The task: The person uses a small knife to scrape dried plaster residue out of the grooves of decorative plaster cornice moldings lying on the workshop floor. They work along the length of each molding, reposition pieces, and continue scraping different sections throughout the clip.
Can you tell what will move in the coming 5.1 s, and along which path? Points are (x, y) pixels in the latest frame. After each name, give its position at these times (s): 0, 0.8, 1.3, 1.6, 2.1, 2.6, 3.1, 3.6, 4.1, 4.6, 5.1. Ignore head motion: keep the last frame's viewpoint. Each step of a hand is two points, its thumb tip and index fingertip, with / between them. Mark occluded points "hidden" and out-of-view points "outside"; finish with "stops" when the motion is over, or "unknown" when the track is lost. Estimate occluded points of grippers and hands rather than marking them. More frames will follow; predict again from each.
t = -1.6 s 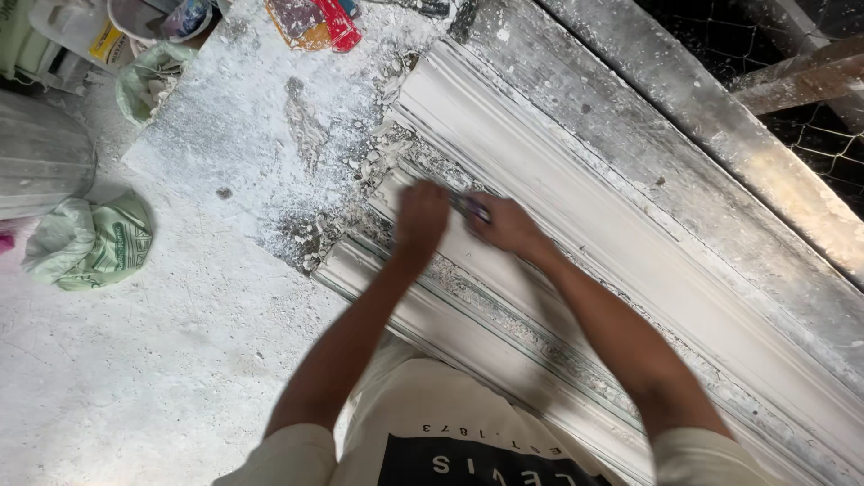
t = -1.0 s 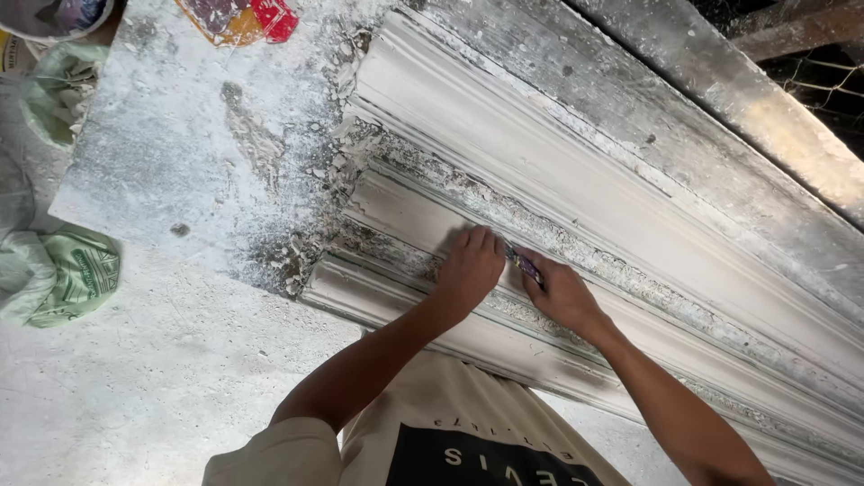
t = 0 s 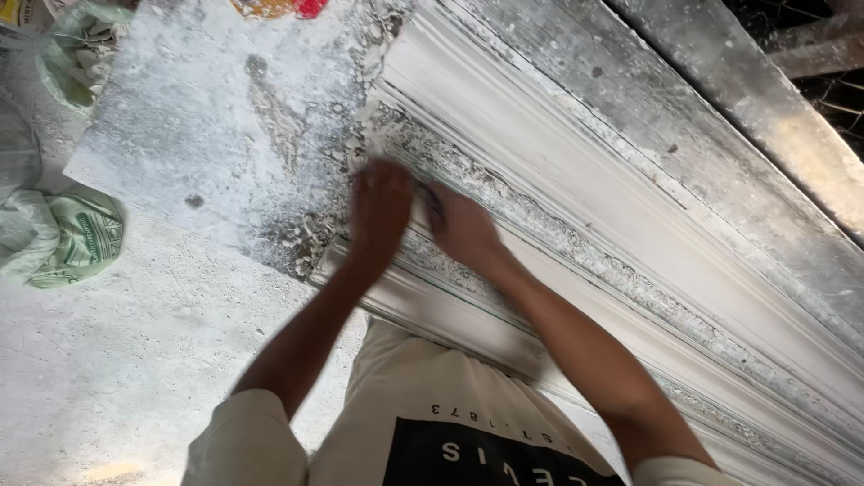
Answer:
small scraping knife with purple handle: (424, 194) (493, 209) (390, 172) (427, 189) (414, 155) (484, 215) (512, 235) (531, 251) (496, 207) (538, 235) (546, 243)
left hand: (388, 192)/(391, 164) (404, 217)/(406, 184) (389, 224)/(402, 205) (436, 218)/(430, 214) (428, 167)/(413, 148) (453, 216)/(486, 210) (479, 225)/(504, 231) (504, 246)/(509, 242) (491, 212)/(493, 203) (534, 239)/(534, 229) (538, 242)/(534, 230)
right hand: (432, 208)/(428, 189) (493, 215)/(488, 223) (411, 200)/(401, 182) (483, 277)/(483, 247) (572, 328)/(600, 321) (577, 337)/(603, 326) (575, 342)/(596, 327) stops

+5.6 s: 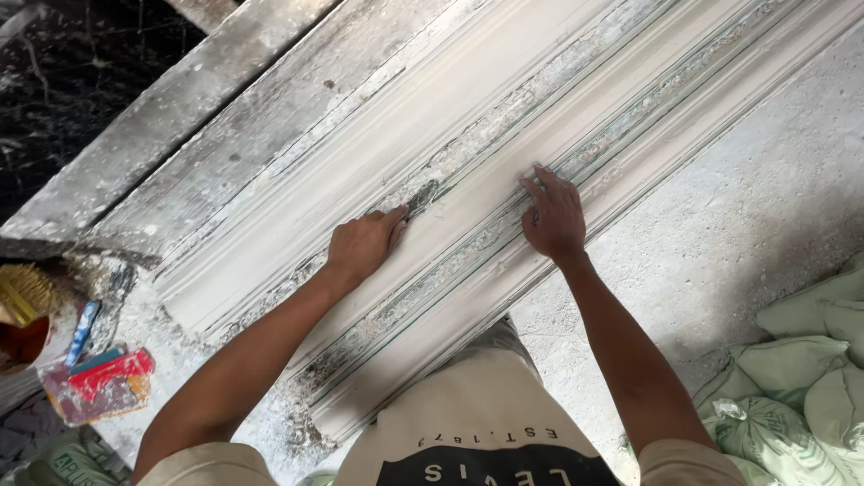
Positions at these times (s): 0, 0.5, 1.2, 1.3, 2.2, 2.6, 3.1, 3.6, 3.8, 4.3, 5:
small scraping knife with purple handle: (412, 205) (419, 203) (406, 206) (459, 156) (557, 87) (470, 178) (585, 78) (603, 64) outside (540, 102) (491, 136)
left hand: (410, 219)/(412, 206) (414, 213)/(426, 191) (401, 218)/(398, 206) (459, 170)/(458, 156) (541, 106)/(549, 90) (446, 209)/(463, 177) (571, 97)/(587, 85) (586, 90)/(602, 59) outside (545, 111)/(524, 112) (492, 150)/(477, 150)
right hand: (533, 208)/(525, 179) (531, 208)/(524, 181) (528, 213)/(520, 184) (523, 213)/(517, 185) (652, 104)/(654, 74) (654, 106)/(654, 76) (656, 104)/(652, 73) (651, 108)/(648, 76) (647, 114)/(646, 81) (736, 33)/(736, 3) (746, 29)/outside

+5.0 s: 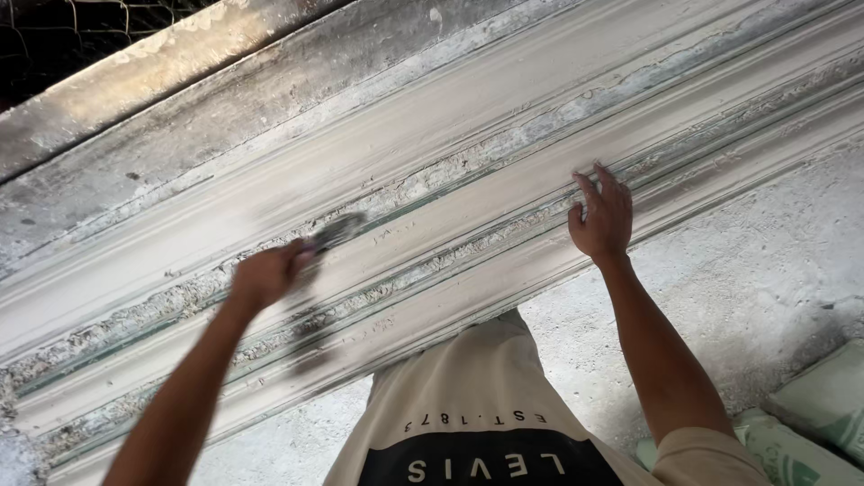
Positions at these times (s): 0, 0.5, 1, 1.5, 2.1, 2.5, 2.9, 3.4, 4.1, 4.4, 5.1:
small scraping knife with purple handle: (321, 242) (481, 166) (526, 163) (428, 190) (549, 139) (476, 194) (511, 168) (609, 119) (627, 95) (620, 100) (689, 75)
left hand: (310, 258)/(311, 249) (468, 185)/(479, 155) (517, 176)/(532, 162) (424, 198)/(424, 183) (538, 156)/(549, 139) (454, 223)/(480, 194) (473, 190)/(500, 172) (590, 137)/(598, 128) (606, 116)/(613, 93) (615, 111)/(608, 106) (666, 99)/(686, 68)
right hand: (578, 204)/(577, 175) (582, 205)/(578, 174) (581, 209)/(578, 179) (578, 208)/(575, 177) (634, 178)/(641, 147) (692, 143)/(704, 114) (698, 139)/(708, 107) (698, 137)/(706, 107) (698, 142)/(704, 110) (700, 142)/(705, 108) (694, 147)/(698, 113)

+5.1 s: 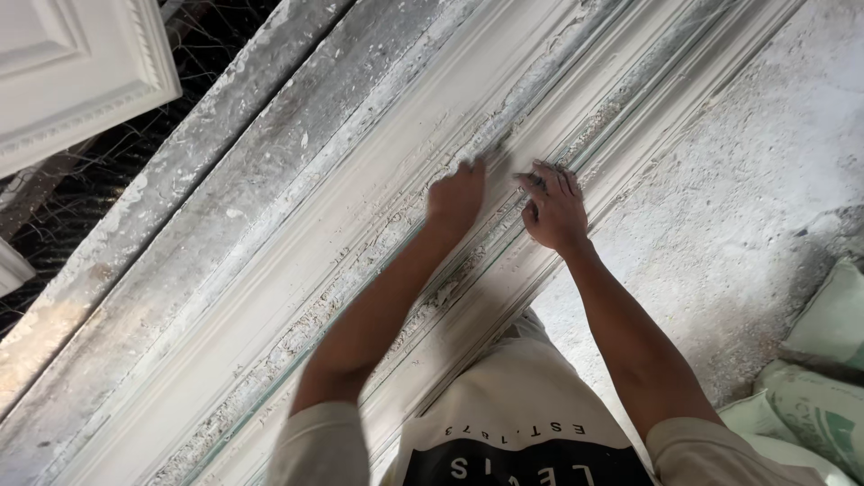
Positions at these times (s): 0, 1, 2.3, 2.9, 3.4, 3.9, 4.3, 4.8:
small scraping knife with purple handle: (483, 158) (473, 165) (609, 21) (557, 92) (530, 122) (559, 75) (590, 37) (594, 28)
left hand: (473, 186)/(479, 152) (472, 183)/(465, 161) (611, 33)/(603, 16) (546, 124)/(556, 102) (516, 152)/(526, 123) (557, 94)/(554, 84) (581, 54)/(575, 38) (595, 40)/(582, 41)
right hand: (531, 204)/(518, 176) (581, 155)/(576, 124) (632, 89)/(631, 56) (637, 92)/(633, 57) (635, 96)/(632, 61) (637, 103)/(631, 74) outside outside

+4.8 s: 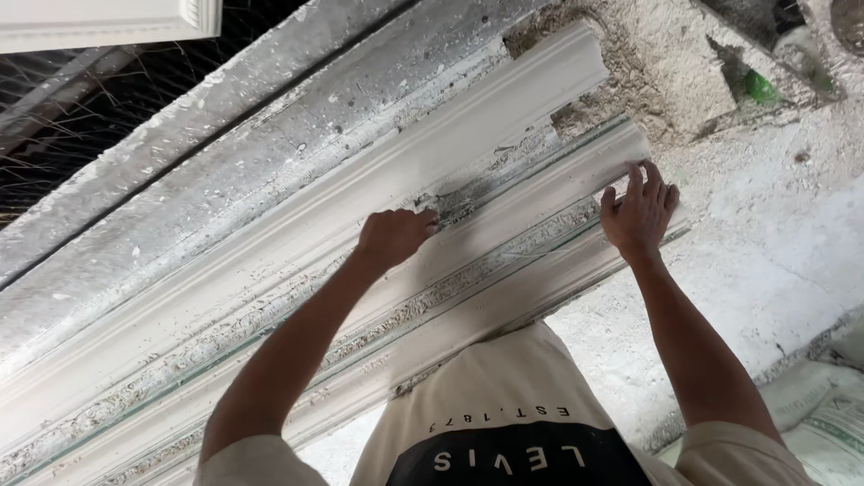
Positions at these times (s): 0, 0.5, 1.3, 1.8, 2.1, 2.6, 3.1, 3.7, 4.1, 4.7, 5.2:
small scraping knife with purple handle: (441, 216) (438, 225) (463, 204) (441, 222) (470, 192) (482, 198) (449, 210) (440, 218) (595, 130) (450, 214) (471, 198)
left hand: (434, 231)/(432, 222) (432, 237)/(432, 220) (452, 216)/(448, 209) (437, 236)/(437, 218) (463, 207)/(461, 197) (470, 217)/(478, 200) (429, 223)/(427, 216) (431, 232)/(437, 217) (585, 144)/(585, 133) (434, 223)/(442, 211) (465, 212)/(471, 194)

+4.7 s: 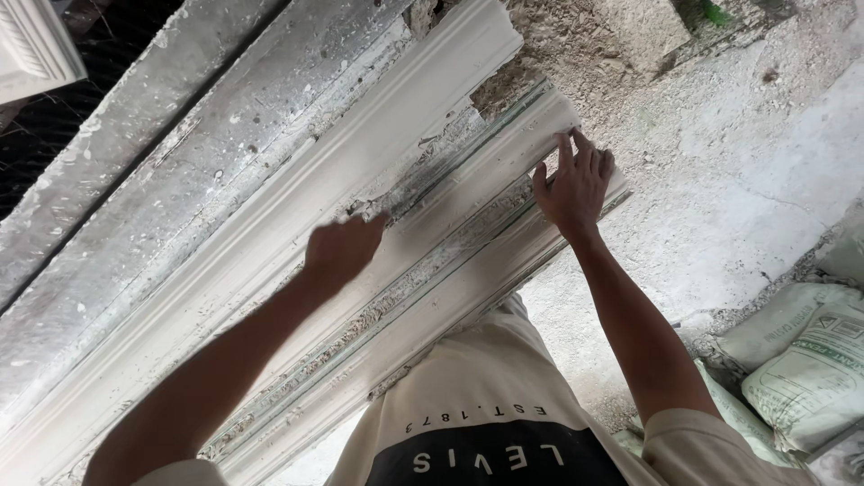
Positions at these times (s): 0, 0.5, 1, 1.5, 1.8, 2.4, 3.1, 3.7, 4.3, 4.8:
small scraping knife with purple handle: (389, 215) (406, 196) (515, 112) (447, 166) (533, 96) (400, 210) (426, 275) (293, 409) outside outside
left hand: (373, 227)/(381, 212) (402, 212)/(406, 191) (499, 125)/(508, 105) (442, 184)/(449, 161) (523, 107)/(526, 92) (402, 222)/(399, 201) (435, 292)/(406, 259) (317, 419)/(290, 417) outside outside
right hand: (544, 164)/(565, 132) (545, 161)/(559, 132) (546, 167)/(560, 134) (545, 168)/(562, 136) (548, 166)/(563, 133) (547, 170)/(565, 137) (560, 155)/(569, 127) (389, 282)/(379, 268) outside outside

